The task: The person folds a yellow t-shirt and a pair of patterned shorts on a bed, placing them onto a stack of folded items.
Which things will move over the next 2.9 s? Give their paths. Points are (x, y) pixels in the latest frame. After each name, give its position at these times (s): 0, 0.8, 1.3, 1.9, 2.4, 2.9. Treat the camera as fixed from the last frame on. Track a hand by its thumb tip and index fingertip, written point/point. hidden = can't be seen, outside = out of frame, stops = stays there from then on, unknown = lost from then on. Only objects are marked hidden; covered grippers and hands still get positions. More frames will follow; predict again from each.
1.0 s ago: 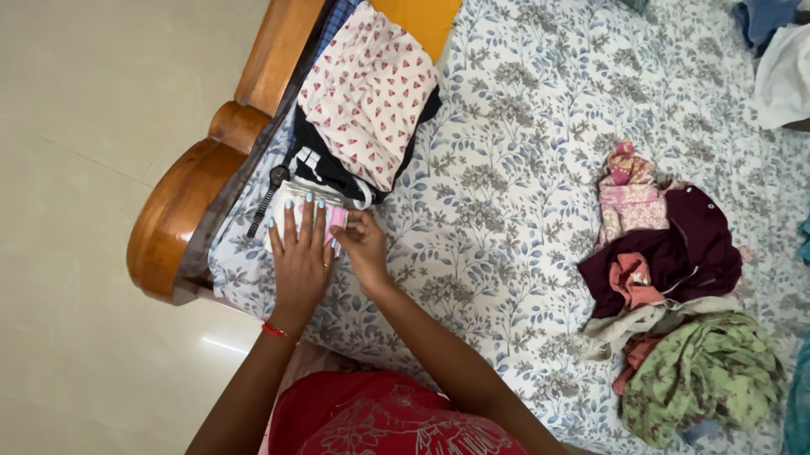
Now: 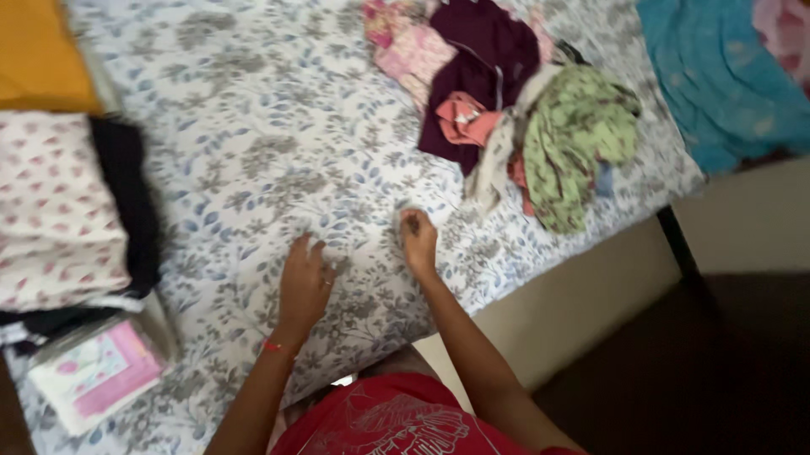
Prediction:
light grey dotted pants: (500, 144) (509, 111) (461, 150) (410, 219) (320, 237) (300, 262)
left hand: (331, 267)/(320, 241) (347, 227)/(342, 225) (397, 193)/(406, 185) (321, 341)/(324, 322) (290, 252)/(301, 254) (249, 243)/(271, 232)
right hand: (405, 223)/(403, 216) (488, 136)/(484, 122) (410, 243)/(404, 236) (448, 142)/(448, 132) (309, 248)/(297, 236) (335, 242)/(312, 233)

